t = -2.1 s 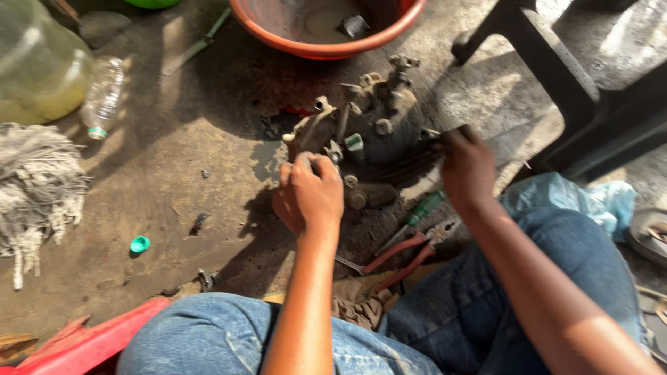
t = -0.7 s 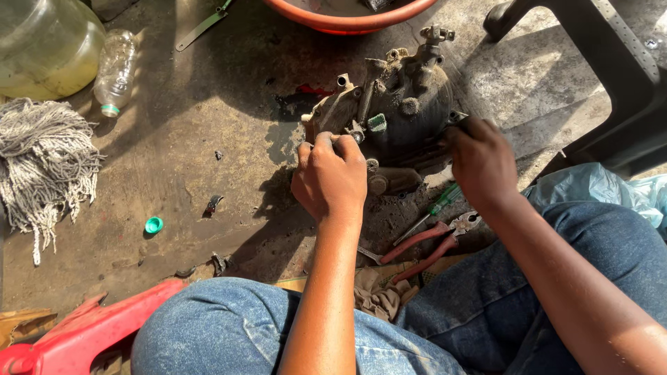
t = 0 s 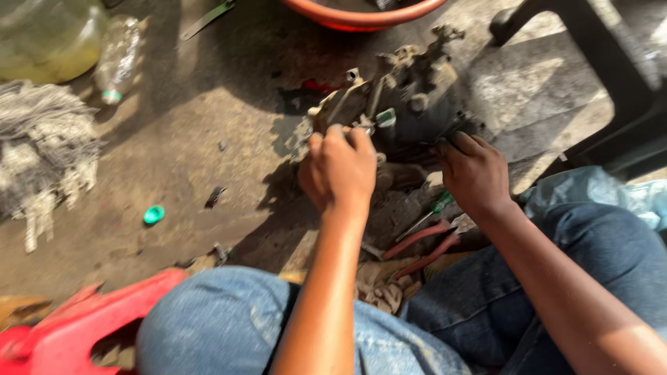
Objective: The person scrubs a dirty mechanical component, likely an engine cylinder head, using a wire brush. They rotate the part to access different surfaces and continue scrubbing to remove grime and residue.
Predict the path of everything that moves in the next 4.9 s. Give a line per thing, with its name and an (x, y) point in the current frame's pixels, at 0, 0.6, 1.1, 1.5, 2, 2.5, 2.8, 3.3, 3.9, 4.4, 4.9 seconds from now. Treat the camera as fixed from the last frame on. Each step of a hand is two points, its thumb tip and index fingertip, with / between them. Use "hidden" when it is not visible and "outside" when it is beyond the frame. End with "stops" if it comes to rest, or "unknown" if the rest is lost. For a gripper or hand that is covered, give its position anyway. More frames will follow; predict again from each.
small dark wire brush: (445, 142) (433, 141) (458, 129) (461, 131) (425, 157) (460, 127) (422, 147) (462, 121) (397, 158) (403, 143) (392, 155)
left hand: (348, 132)/(342, 141) (351, 150)/(345, 156) (350, 147)/(346, 152) (348, 150)/(344, 152) (351, 147)/(348, 152) (348, 146)/(344, 149) (350, 143)/(348, 150) (350, 146)/(345, 149) (351, 148)/(348, 151) (347, 157)/(342, 150) (349, 158)/(344, 148)
right hand: (440, 153)/(439, 144) (433, 144)/(428, 140) (451, 128)/(447, 130) (447, 137)/(449, 141) (433, 156)/(434, 159) (460, 137)/(444, 130) (432, 164)/(418, 150) (464, 148)/(451, 131) (418, 176)/(402, 154) (412, 156)/(400, 141) (405, 160)/(390, 148)

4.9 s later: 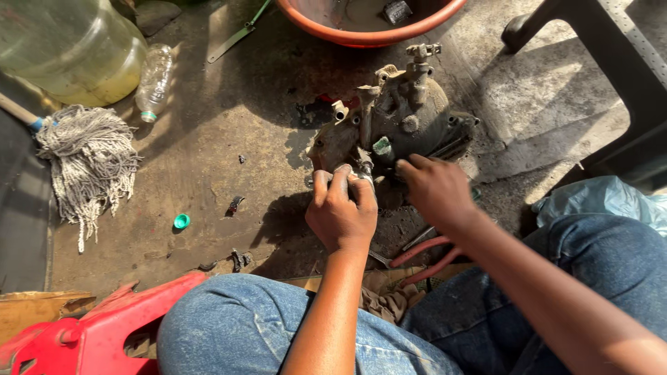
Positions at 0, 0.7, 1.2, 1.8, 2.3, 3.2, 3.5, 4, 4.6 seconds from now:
small dark wire brush: (401, 169) (390, 169) (381, 167) (386, 168) (398, 167) (380, 163) (392, 157) (397, 167) (395, 167)
right hand: (414, 174)/(400, 162) (406, 178)/(396, 166) (389, 180)/(385, 174) (398, 178)/(399, 173) (406, 175)/(398, 168) (390, 173)/(389, 163) (401, 167)/(398, 157) (404, 170)/(405, 167) (409, 174)/(403, 167)

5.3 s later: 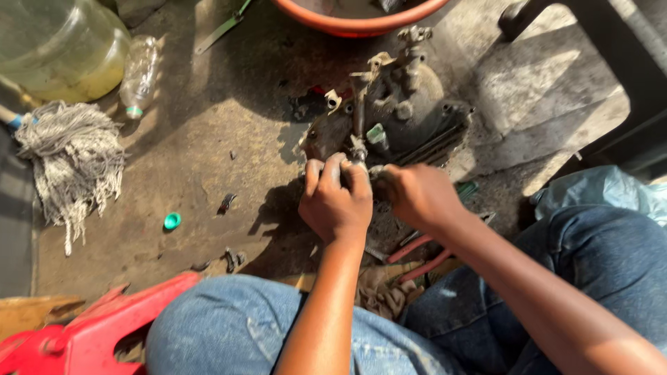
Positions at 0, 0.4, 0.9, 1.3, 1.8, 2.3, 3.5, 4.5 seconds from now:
small dark wire brush: (382, 177) (392, 163) (388, 174) (405, 163) (412, 159) (426, 159) (478, 132) (432, 156)
right hand: (386, 185)/(391, 181) (396, 181)/(392, 171) (393, 174)/(391, 170) (403, 164)/(411, 167) (416, 160)/(415, 159) (434, 159)/(429, 157) (475, 131)/(464, 135) (458, 159)/(433, 148)

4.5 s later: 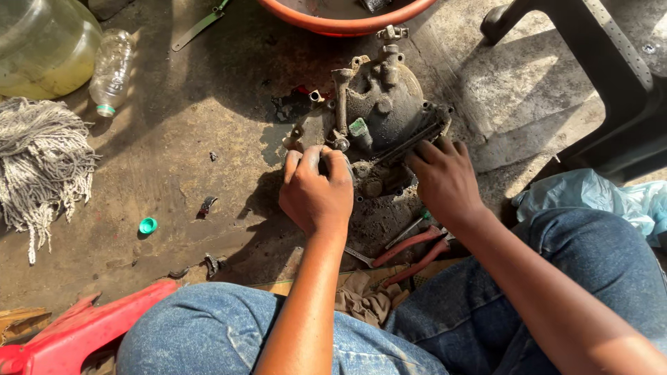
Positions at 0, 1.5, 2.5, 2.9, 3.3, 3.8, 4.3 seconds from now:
small dark wire brush: (414, 156) (449, 142) (422, 157) (422, 155) (409, 150) (383, 159) (393, 154)
left hand: (329, 150)/(328, 152) (324, 142)/(323, 147) (325, 138)/(323, 149) stops
right hand: (439, 159)/(414, 148) (452, 148)/(447, 140) (417, 150)/(416, 153) (412, 148)/(413, 149) (397, 151)/(409, 157) (382, 157)/(396, 164) (387, 152)/(408, 166)

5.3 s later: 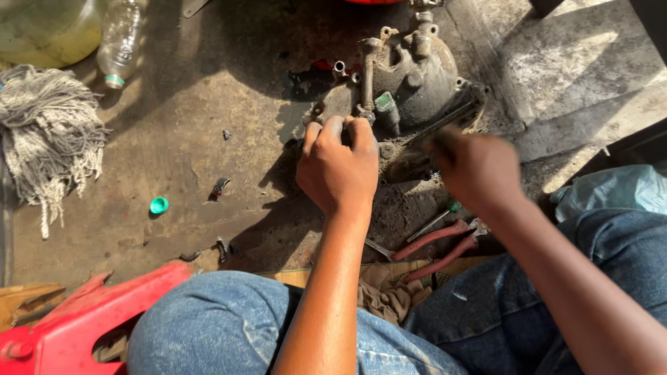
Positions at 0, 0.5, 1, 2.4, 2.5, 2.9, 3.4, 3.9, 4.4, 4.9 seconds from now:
small dark wire brush: (436, 145) (435, 135) (421, 129) (406, 147) (422, 143) (416, 146) (445, 137) (476, 131) (453, 147) (453, 162)
left hand: (352, 117)/(348, 127) (354, 120)/(352, 131) (355, 123)/(354, 130) (352, 145)/(351, 138) (353, 145)/(352, 138) (351, 142)/(350, 135) (354, 137)/(353, 133) (352, 135)/(351, 133) (347, 130)/(347, 133) (348, 122)/(347, 132)
right hand: (424, 143)/(438, 153) (429, 137)/(430, 132) (432, 139)/(418, 129) (428, 161)/(408, 143) (436, 153)/(419, 137) (435, 149)/(422, 141) (446, 136)/(441, 140) (463, 131)/(461, 129) (462, 148)/(451, 143) (450, 159)/(450, 160)

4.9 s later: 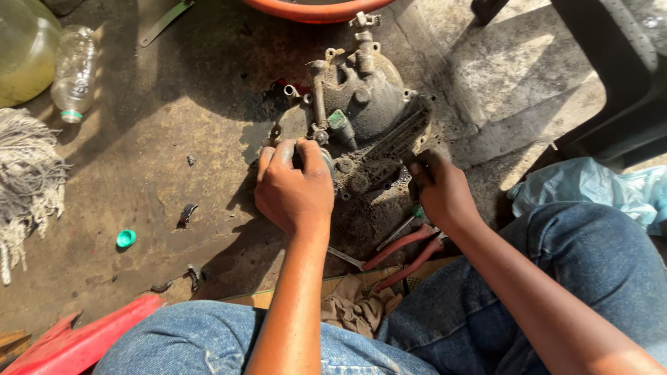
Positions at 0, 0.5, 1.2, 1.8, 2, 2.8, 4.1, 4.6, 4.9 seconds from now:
grimy metal engine cover: (350, 116) (352, 113) (349, 112) (349, 112) (351, 114) (365, 115) (362, 114) (356, 113) (354, 115)
small dark wire brush: (416, 168) (413, 160) (412, 150) (419, 152) (425, 153) (427, 143) (406, 162) (438, 155) (442, 156)
left hand: (302, 139)/(303, 148) (305, 138)/(305, 146) (302, 136)/(306, 148) (308, 132)/(306, 141) (311, 132)/(308, 138) (318, 142)/(314, 149) (317, 148)/(310, 153) (311, 142)/(308, 149) (309, 140)/(305, 149)
right hand: (412, 166)/(414, 166) (411, 160)/(411, 156) (404, 148)/(404, 150) (406, 148)/(413, 152) (419, 144)/(428, 155) (427, 148)/(428, 151) (406, 159)/(405, 163) (426, 154)/(423, 156) (428, 155)/(423, 156)

